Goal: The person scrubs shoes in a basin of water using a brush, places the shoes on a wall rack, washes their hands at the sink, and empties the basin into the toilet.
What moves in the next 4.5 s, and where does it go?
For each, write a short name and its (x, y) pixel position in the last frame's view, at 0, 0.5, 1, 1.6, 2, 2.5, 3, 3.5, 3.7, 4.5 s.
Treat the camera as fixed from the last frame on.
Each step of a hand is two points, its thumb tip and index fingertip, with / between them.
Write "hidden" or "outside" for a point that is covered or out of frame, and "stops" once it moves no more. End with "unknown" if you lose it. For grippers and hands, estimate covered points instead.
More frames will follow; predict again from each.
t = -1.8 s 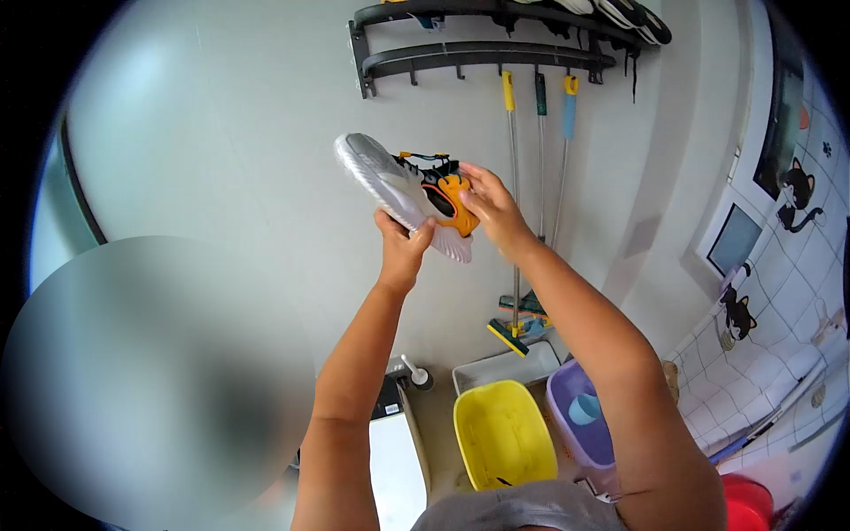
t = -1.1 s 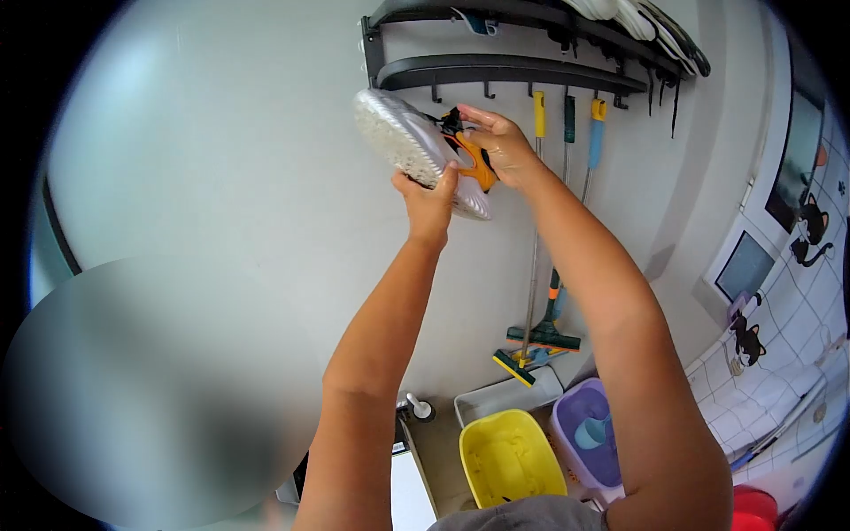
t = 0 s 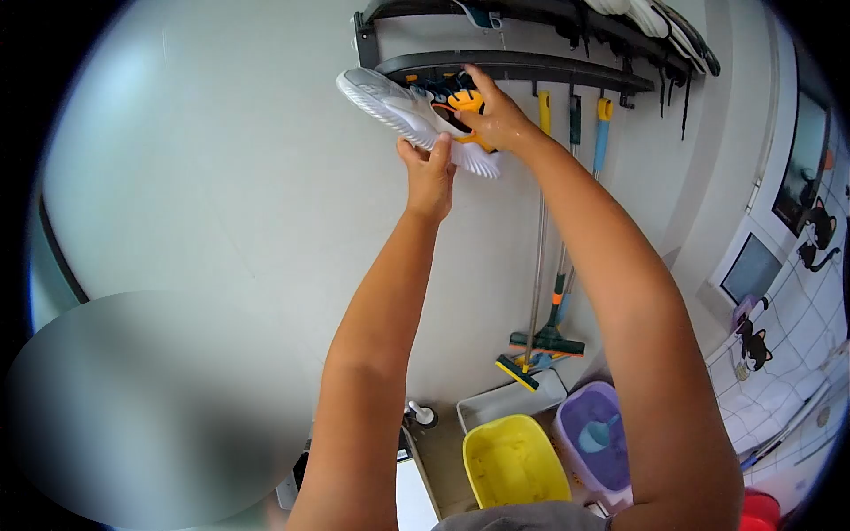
white and orange sneaker: (420, 117) (420, 109) (426, 174) (389, 279) outside outside (597, 349) (619, 455) (638, 455) (682, 409)
left hand: (448, 136)/(422, 128) (453, 127)/(419, 120) (467, 228)/(411, 180) (391, 306)/(378, 284) outside/(283, 15) outside unknown
right hand: (455, 114)/(466, 66) (454, 104)/(452, 71) (471, 178)/(476, 147) (508, 186)/(509, 163) outside outside unknown

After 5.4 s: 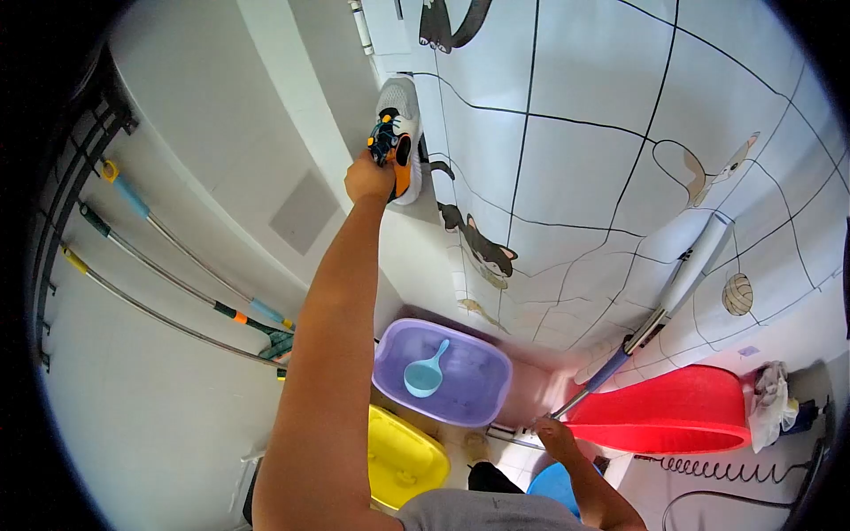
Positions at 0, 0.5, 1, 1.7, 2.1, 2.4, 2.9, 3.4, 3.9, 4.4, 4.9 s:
white and orange sneaker: (397, 138) (399, 142) (396, 160) (404, 185) hidden hidden hidden hidden hidden hidden hidden
long-handled scrub brush: hidden hidden hidden outside outside outside outside outside outside (769, 500) hidden
green jar of white powder: hidden hidden hidden (598, 516) (598, 516) (598, 516) (600, 517) (602, 521) outside outside outside
left hand: (391, 162)/(373, 161) (401, 163)/(379, 157) (398, 184)/(363, 157) (365, 527)/outside outside outside (593, 520)/(595, 518) (592, 525)/(591, 524) outside outside outside
right hand: (537, 432)/(538, 426) (536, 438)/(536, 429) (542, 447)/(545, 447) outside outside outside outside outside outside outside/(747, 530) (792, 393)/(806, 379)

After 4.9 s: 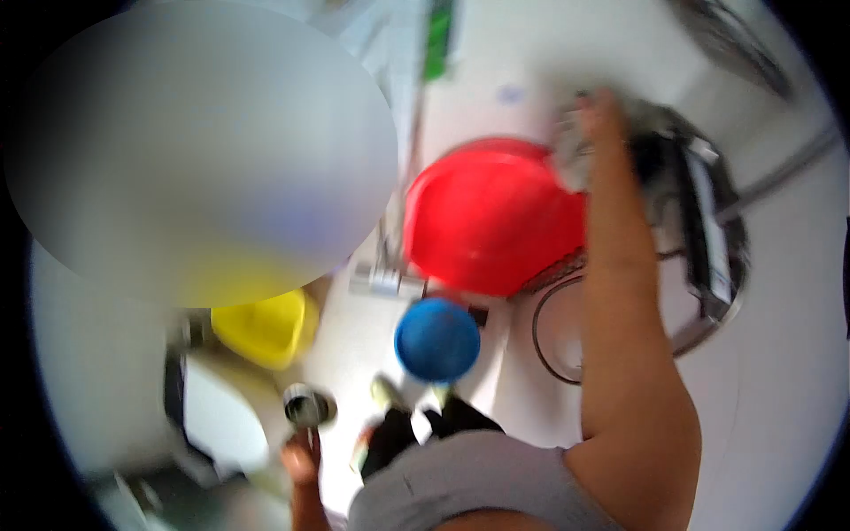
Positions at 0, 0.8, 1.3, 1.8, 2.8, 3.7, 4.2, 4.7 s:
green jar of white powder: (309, 406) (332, 526) outside outside outside outside outside outside
orange and green stool with handle: (361, 451) (361, 451) (360, 456) (339, 475) outside outside outside outside
left hand: (311, 432)/(306, 433) outside outside outside outside outside outside outside
right hand: (583, 102)/(604, 91) (402, 432)/(398, 428) (356, 446)/(345, 438) (349, 479)/(350, 474) outside outside outside outside

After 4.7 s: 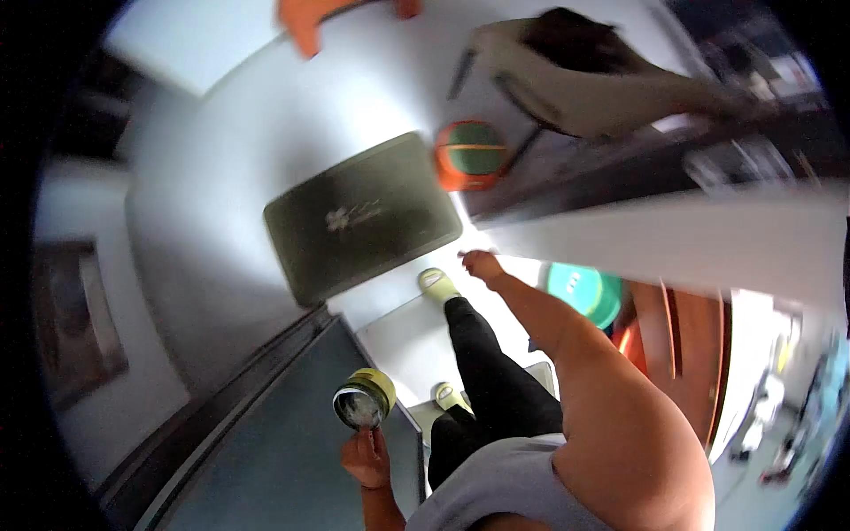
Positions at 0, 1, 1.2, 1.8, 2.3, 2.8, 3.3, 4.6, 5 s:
green jar of white powder: (364, 400) (774, 383) (806, 302) (784, 206) stops
dark metal faucet lever: (793, 299) (793, 299) (793, 299) (793, 299) (797, 314) (803, 321) (811, 327) stops
left hand: (375, 428)/(367, 425) (763, 393)/(771, 390) (799, 311)/(804, 307) (792, 271)/(790, 264) (787, 333)/(784, 333) (784, 328)/(781, 329) (783, 331)/(782, 333) (779, 333)/(775, 339) (770, 330)/(768, 335)
right hand: (465, 265)/(465, 265) (638, 487)/(629, 495) (645, 485)/(639, 493) (754, 411)/(747, 417) (805, 340)/(804, 337) (806, 340)/(806, 339) (806, 347)/(806, 343) (772, 328)/(771, 327) (780, 354)/(783, 348)

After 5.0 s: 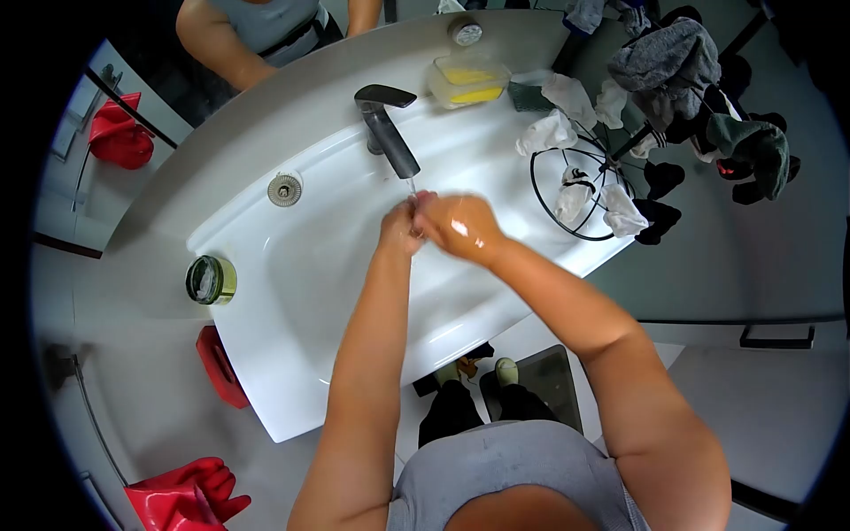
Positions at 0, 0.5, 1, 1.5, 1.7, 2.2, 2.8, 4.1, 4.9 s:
left hand: (411, 201)/(423, 197) (378, 284)/(377, 259) (371, 301)/(381, 279) (263, 276)/(292, 241) (386, 329)/(400, 311) (369, 321)/(390, 300) (470, 415)/(449, 413) (659, 339)/(652, 342) (681, 300)/(682, 301)
right hand: (437, 229)/(426, 215) (423, 171)/(414, 131) (464, 262)/(448, 249) (543, 309)/(476, 303) (441, 336)/(426, 301) (497, 405)/(478, 375) (654, 466)/(649, 473) (712, 389)/(707, 395) (740, 299)/(740, 300)

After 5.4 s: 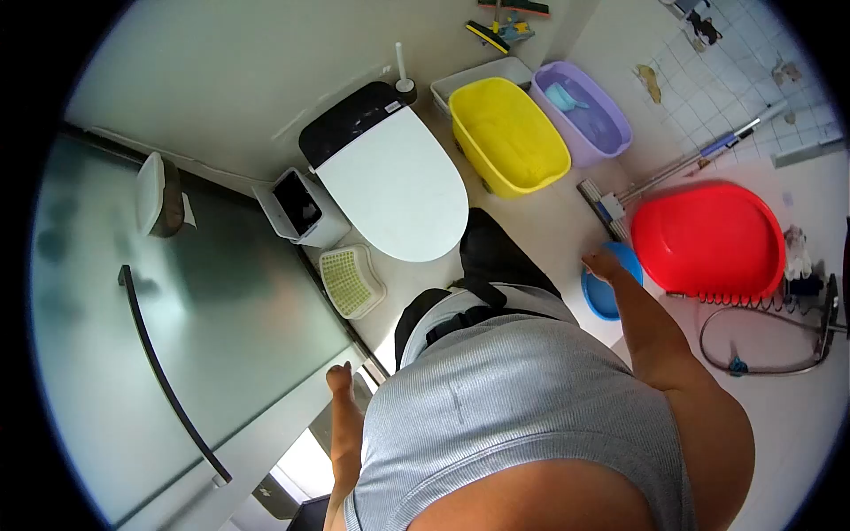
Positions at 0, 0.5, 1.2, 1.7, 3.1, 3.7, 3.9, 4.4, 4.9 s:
blue round basin: (611, 280) (611, 280) (611, 280) (611, 280) (569, 249) (494, 189) (486, 184) (482, 181) (475, 177)
left hand: (349, 362)/(344, 372) (345, 342)/(352, 354) (565, 281)/(564, 282) (584, 278)/(575, 275) (532, 291)/(528, 287) (459, 249)/(459, 247) (450, 243)/(452, 242) stops
right hand: (580, 258)/(587, 269) (604, 298)/(607, 304) (657, 339)/(653, 340) (643, 306)/(640, 306) (621, 217)/(616, 215) (539, 124)/(537, 124) (522, 115)/(523, 115) (511, 109)/(516, 110) (478, 101)/(493, 99)

